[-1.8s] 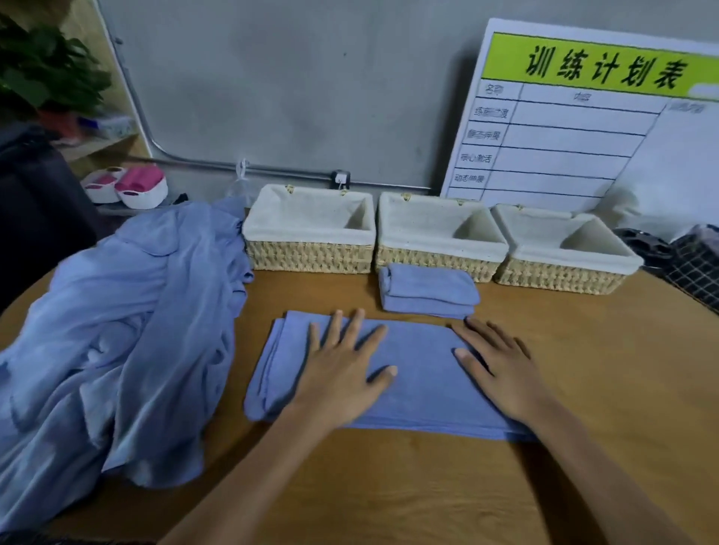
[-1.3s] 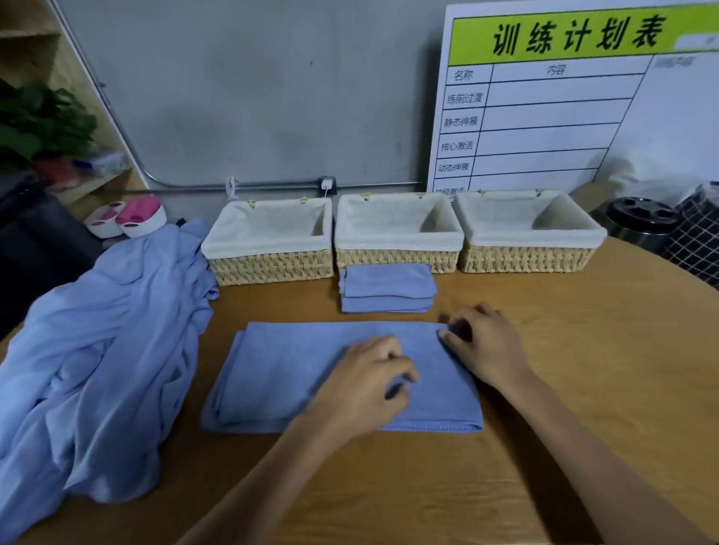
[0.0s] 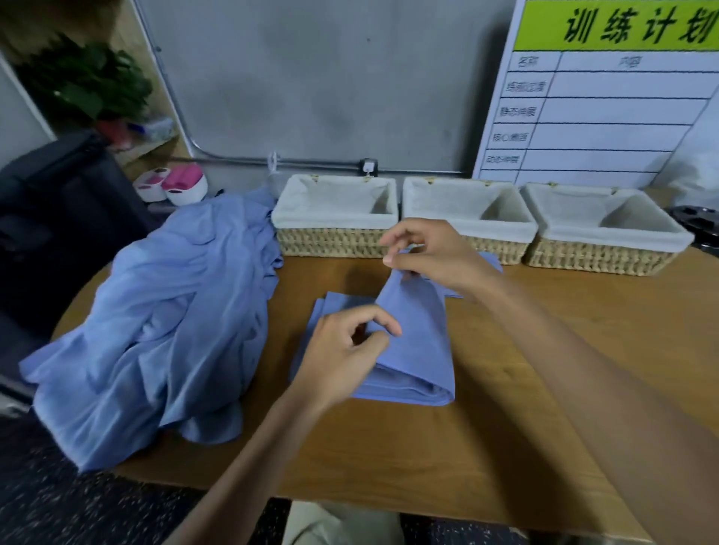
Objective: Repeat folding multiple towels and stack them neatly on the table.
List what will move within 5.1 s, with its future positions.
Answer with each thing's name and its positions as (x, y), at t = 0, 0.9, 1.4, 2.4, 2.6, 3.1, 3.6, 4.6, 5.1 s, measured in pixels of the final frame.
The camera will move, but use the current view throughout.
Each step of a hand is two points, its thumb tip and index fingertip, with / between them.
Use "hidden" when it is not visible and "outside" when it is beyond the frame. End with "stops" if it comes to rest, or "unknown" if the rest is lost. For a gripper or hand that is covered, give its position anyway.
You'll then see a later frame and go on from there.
blue towel: (399, 348) (436, 356) (487, 362) (495, 338) (560, 354) (585, 330) (560, 282) stops
left hand: (380, 333)/(397, 336) (451, 421)/(447, 388) (456, 373)/(453, 373) (509, 354)/(503, 340) (563, 363)/(545, 341) (572, 358)/(577, 337) (525, 289)/(546, 267) (251, 258)/(260, 263) (213, 278)/(202, 286)
right hand: (388, 259)/(385, 248) (470, 358)/(467, 351) (511, 420)/(512, 382) (527, 331)/(537, 338) (562, 376)/(582, 389) (600, 349)/(604, 324) (566, 293)/(572, 280) (403, 291)/(398, 295) (346, 313)/(340, 310)

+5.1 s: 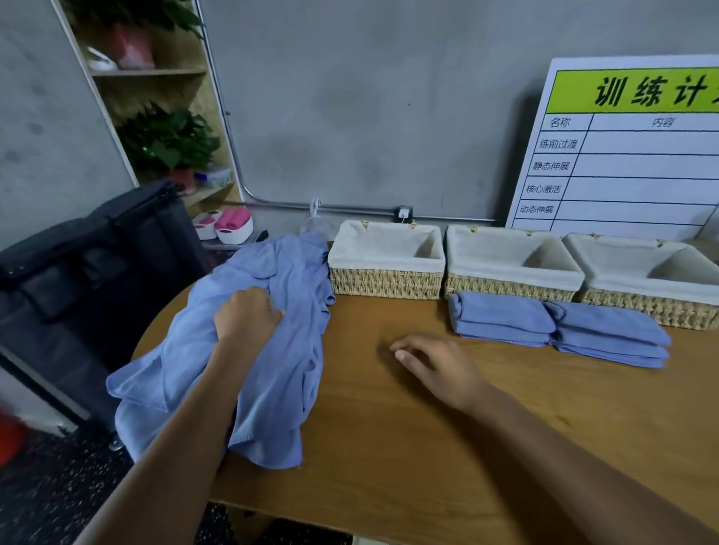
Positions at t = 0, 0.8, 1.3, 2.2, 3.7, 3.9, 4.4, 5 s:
blue towel: (264, 331) (391, 341) (460, 382) (606, 358) (546, 472) (539, 469) stops
left hand: (273, 312)/(263, 319) (495, 406)/(499, 413) (644, 475)/(638, 479) (562, 275)/(542, 278) (442, 350)/(431, 345) (446, 358)/(439, 348) (437, 357)/(437, 347) (439, 360)/(438, 346)
right hand: (398, 351)/(390, 347) (515, 344)/(486, 355) (557, 365)/(547, 361) outside (635, 366)/(647, 372) (646, 359)/(662, 366) (639, 363)/(655, 374) (641, 364)/(649, 370)

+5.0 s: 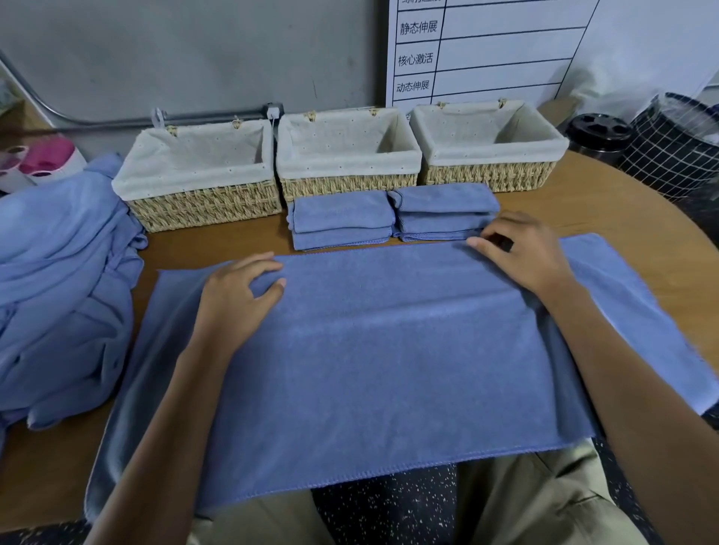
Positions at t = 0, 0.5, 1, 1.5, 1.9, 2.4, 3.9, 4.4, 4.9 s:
blue towel: (388, 362) (388, 360) (387, 359) (392, 352) (388, 354) (389, 355) (399, 325) stops
left hand: (279, 282)/(279, 267) (255, 277)/(244, 255) (259, 291)/(234, 256) (301, 293)/(285, 259) (293, 258)/(286, 259) (294, 260)/(291, 262) (286, 344)/(290, 331) (289, 384)/(296, 369) (290, 393)/(294, 377)
right hand: (472, 237)/(483, 240) (467, 242)/(481, 240) (468, 243)/(478, 244) (535, 256)/(528, 246) (492, 237)/(499, 234) (482, 244)/(486, 245) (523, 307)/(514, 302) (535, 343)/(518, 326) (540, 349)/(531, 338)

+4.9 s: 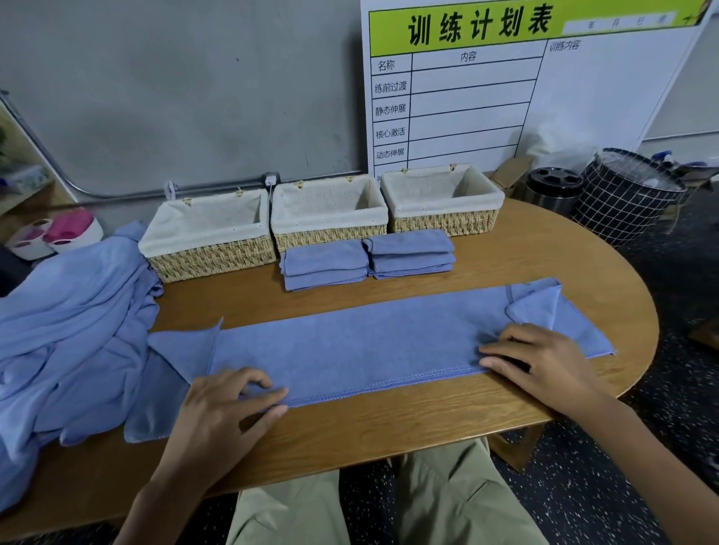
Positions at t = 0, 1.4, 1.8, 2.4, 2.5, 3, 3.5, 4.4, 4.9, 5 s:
blue towel: (371, 348) (355, 350) (336, 353) (376, 341) (373, 341) (380, 340) (391, 337) (342, 341) (398, 324) (398, 323)
left hand: (281, 404)/(284, 393) (531, 344)/(529, 306) (452, 345)/(436, 305) (274, 363)/(252, 331) (255, 370)/(229, 338) (244, 359)/(224, 329) (275, 358)/(240, 322) (501, 288)/(496, 279) (571, 283)/(572, 269) (578, 278)/(580, 263)
right hand: (486, 356)/(482, 350) (555, 323)/(550, 312) (560, 327)/(558, 301) (385, 321)/(382, 297) (390, 321)/(385, 295) (405, 317)/(400, 290) (417, 312)/(411, 286) (558, 305)/(551, 302) (582, 304)/(603, 297) (583, 303)/(600, 308)

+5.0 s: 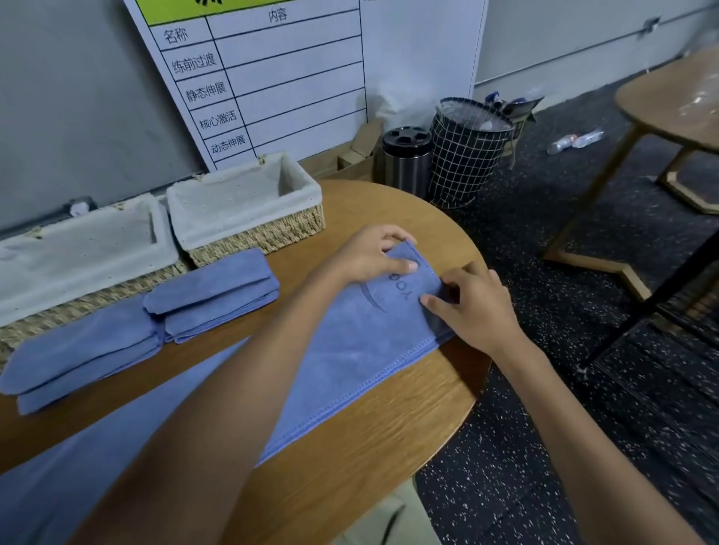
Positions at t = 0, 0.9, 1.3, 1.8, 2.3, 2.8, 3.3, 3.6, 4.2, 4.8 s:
blue towel: (213, 399) outside outside outside (69, 494) (105, 466) (105, 471) (172, 446) outside (34, 524)
left hand: (412, 269)/(412, 250) outside outside outside outside (71, 499)/(57, 433) (224, 339)/(220, 324) (252, 337)/(271, 326) (65, 376)/(79, 364) outside
right hand: (423, 297)/(442, 295) outside outside outside (55, 432)/(79, 424) (185, 406)/(204, 353) (241, 402)/(262, 404) (277, 381)/(293, 377) (101, 482)/(82, 470) outside

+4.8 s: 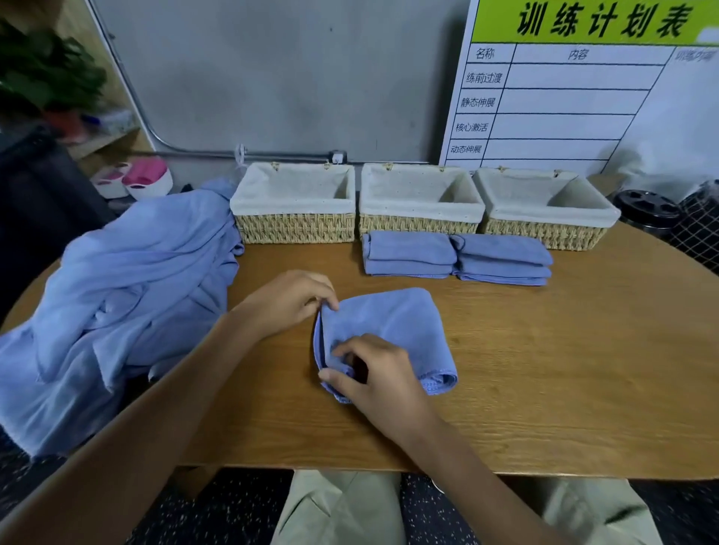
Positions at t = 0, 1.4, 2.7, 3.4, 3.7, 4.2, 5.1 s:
blue towel: (388, 337) (412, 340) (406, 330) (338, 313) (301, 274) (320, 254) (321, 254)
left hand: (315, 305)/(335, 310) (396, 395)/(394, 367) (385, 318)/(393, 318) (353, 335)/(352, 300) (323, 292)/(317, 264) (343, 267)/(339, 246) (332, 312)/(339, 308)
right hand: (321, 369)/(339, 364) (426, 402)/(432, 367) (433, 313)/(439, 325) (423, 330)/(421, 331) (415, 320)/(412, 320) (407, 327)/(409, 316) (415, 321)/(418, 314)

